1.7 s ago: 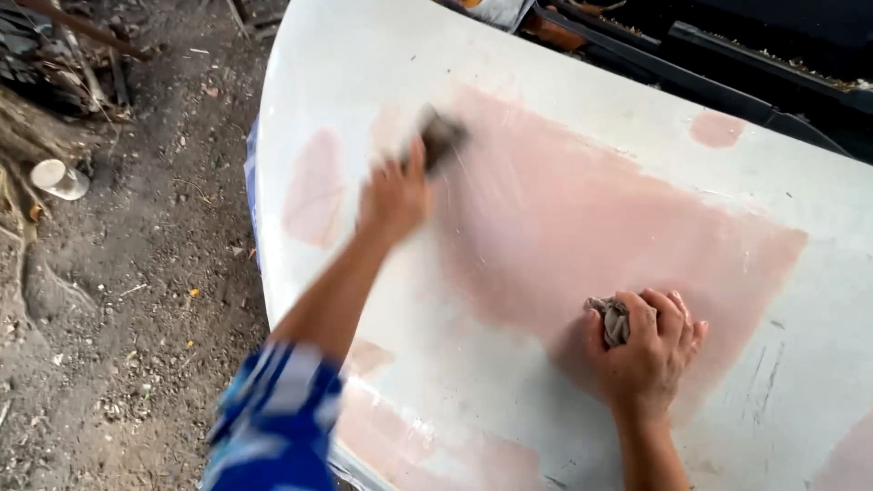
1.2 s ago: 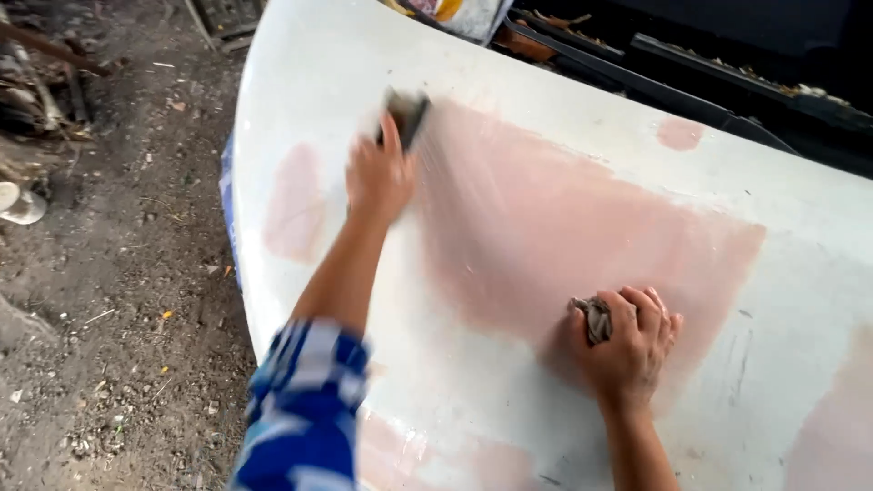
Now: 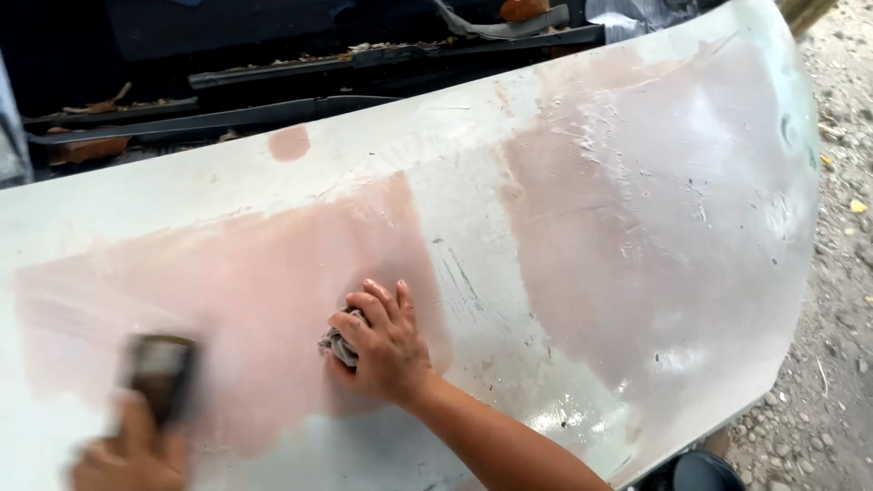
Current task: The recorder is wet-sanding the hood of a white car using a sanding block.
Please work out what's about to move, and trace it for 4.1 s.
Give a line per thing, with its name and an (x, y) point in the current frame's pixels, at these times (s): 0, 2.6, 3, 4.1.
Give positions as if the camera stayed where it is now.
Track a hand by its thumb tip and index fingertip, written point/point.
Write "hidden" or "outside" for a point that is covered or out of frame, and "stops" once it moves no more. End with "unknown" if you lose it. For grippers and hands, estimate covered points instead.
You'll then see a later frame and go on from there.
dark sanding block: hidden hidden (273, 321) (377, 458)
grey rag: (344, 341) (528, 225) (778, 198) (440, 433)
right hand: (335, 346)/(338, 317) (535, 238)/(523, 228) (772, 195)/(775, 196) (458, 457)/(445, 443)

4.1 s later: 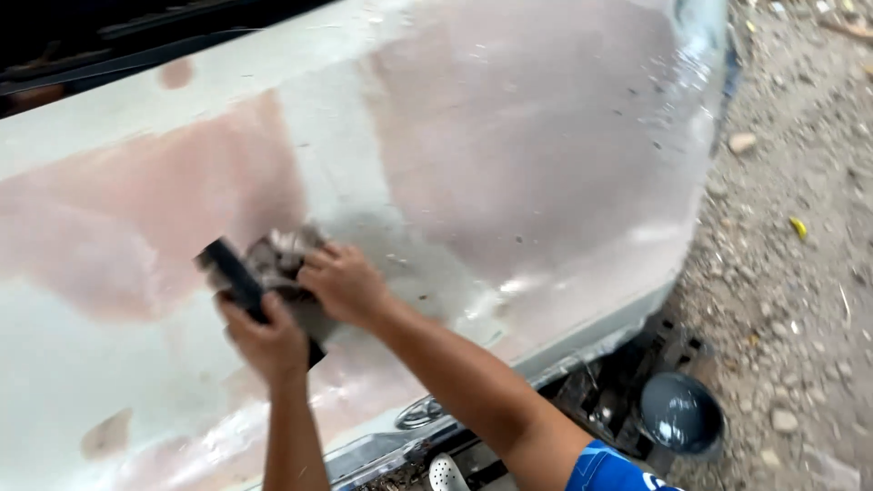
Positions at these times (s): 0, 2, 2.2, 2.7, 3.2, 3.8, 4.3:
dark sanding block: (252, 297) hidden hidden hidden hidden (505, 236) (48, 296)
grey rag: (284, 259) (684, 282) (684, 282) (664, 291) (705, 347) (685, 221) (260, 184)
black bucket: (679, 413) (639, 329) (641, 319) (669, 316) (669, 316) hidden hidden
right hand: (319, 289)/(305, 277) (618, 330)/(615, 332) (613, 323)/(614, 325) (644, 296)/(650, 288) (739, 352)/(706, 341) (739, 194)/(669, 185) (271, 208)/(268, 167)

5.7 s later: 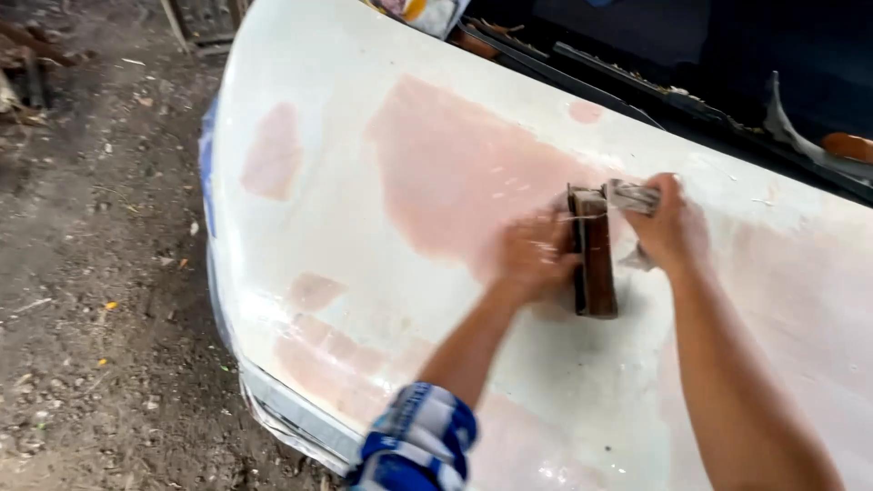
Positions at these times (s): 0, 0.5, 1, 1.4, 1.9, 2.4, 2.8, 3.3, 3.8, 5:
dark sanding block: (593, 254) (557, 258) (445, 203) (437, 210) (477, 281) (536, 329) (459, 229) (401, 162) (413, 190) (439, 199)
grey rag: (633, 205) (674, 271) stops
left hand: (571, 259)/(557, 216) (331, 243)/(289, 211) (323, 242)/(287, 207) (324, 246)/(288, 212) (321, 247)/(292, 204) (320, 235)/(293, 197) (317, 237)/(290, 200) (316, 233)/(291, 196) (317, 232)/(291, 196) (322, 232)/(298, 196)
right hand: (626, 211)/(653, 193) (558, 291)/(575, 245) (440, 240)/(443, 200) (424, 232)/(425, 194) (459, 293)/(456, 253) (504, 334)/(511, 290) (444, 253)/(447, 211) (385, 197)/(396, 160) (391, 218)/(405, 184) (415, 223)/(429, 187)

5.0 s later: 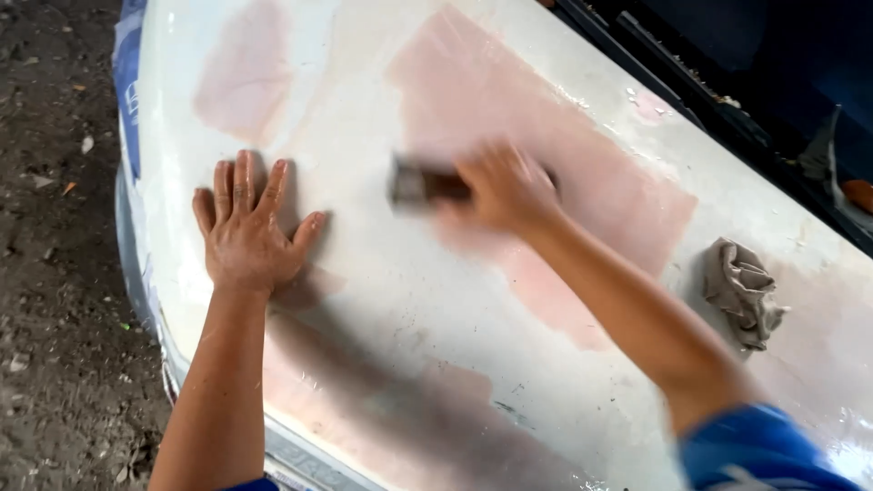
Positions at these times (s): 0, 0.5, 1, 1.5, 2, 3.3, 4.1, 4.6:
dark sanding block: (464, 184) (553, 275) (619, 351) (549, 264) (476, 119) (471, 202) (528, 292) (514, 289)
left hand: (316, 215)/(276, 159) (320, 209)/(276, 152) (324, 209)/(274, 150) (320, 201)/(268, 144) (315, 200)/(261, 140) (320, 176)/(264, 117) (324, 167)/(269, 107) (320, 176)/(266, 119)
right hand: (447, 215)/(466, 171) (524, 270)/(540, 229) (578, 359)/(591, 313) (531, 281)/(547, 242) (460, 162)/(482, 126) (457, 228)/(475, 185) (497, 302)/(510, 255) (487, 298)/(501, 249)

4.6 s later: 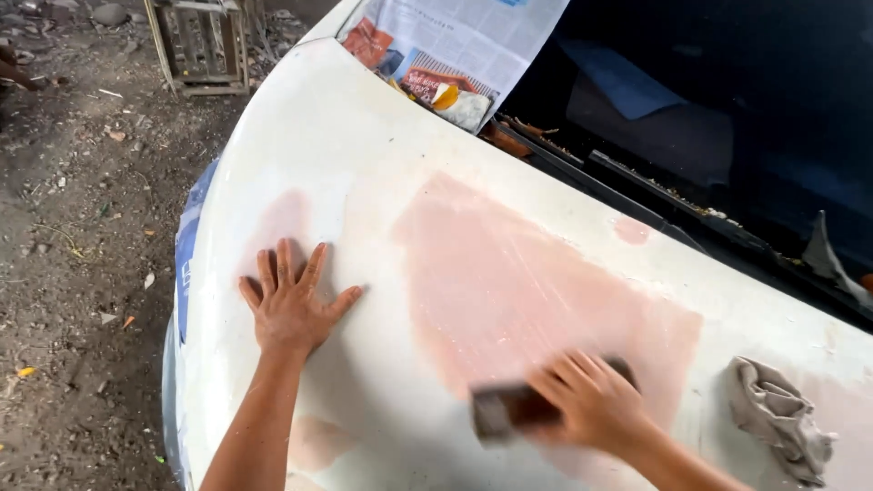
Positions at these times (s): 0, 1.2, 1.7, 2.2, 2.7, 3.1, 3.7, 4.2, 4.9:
dark sanding block: (543, 401) (526, 367) (473, 260) (457, 207) (490, 271) (532, 388) (512, 343) (470, 249) (487, 336)
left hand: (362, 293)/(322, 248) (359, 288)/(318, 240) (360, 286)/(319, 238) (360, 287)/(320, 240) (360, 295)/(320, 250) (358, 296)/(321, 253) (365, 294)/(330, 249) (376, 304)/(340, 258) (367, 306)/(329, 262)
right hand: (516, 410)/(527, 359) (513, 386)/(517, 340) (461, 283)/(480, 246) (440, 238)/(466, 215) (472, 291)/(490, 256) (504, 388)/(516, 346) (490, 367)/(503, 321) (457, 275)/(476, 241) (468, 359)/(485, 313)

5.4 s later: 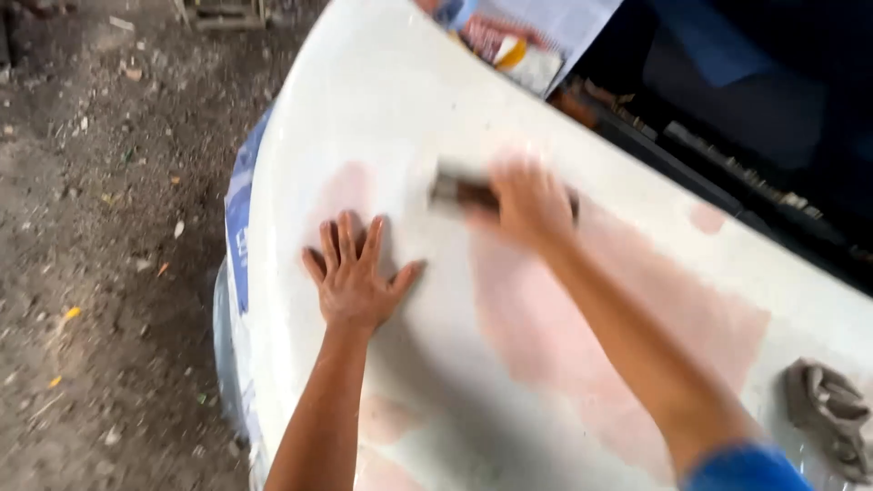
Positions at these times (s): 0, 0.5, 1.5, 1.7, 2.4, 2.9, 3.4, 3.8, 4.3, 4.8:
dark sanding block: (496, 198) (484, 161) (622, 362) (590, 203) (613, 256) (596, 216) (579, 252) (606, 408) (564, 325) (521, 210)
left hand: (415, 270)/(375, 222) (418, 267)/(380, 222) (428, 262)/(389, 216) (430, 265)/(390, 219) (437, 268)/(395, 224) (433, 265)/(392, 220) (431, 262)/(389, 218) (429, 258)/(388, 215) stops
right hand: (475, 229)/(500, 201) (462, 190)/(488, 159) (592, 369)/(614, 330) (565, 226)/(596, 204) (591, 283)/(620, 256) (573, 247)/(601, 220) (552, 272)/(576, 239) (567, 414)/(588, 372) (540, 335)/(565, 299) (496, 235)/(524, 213)

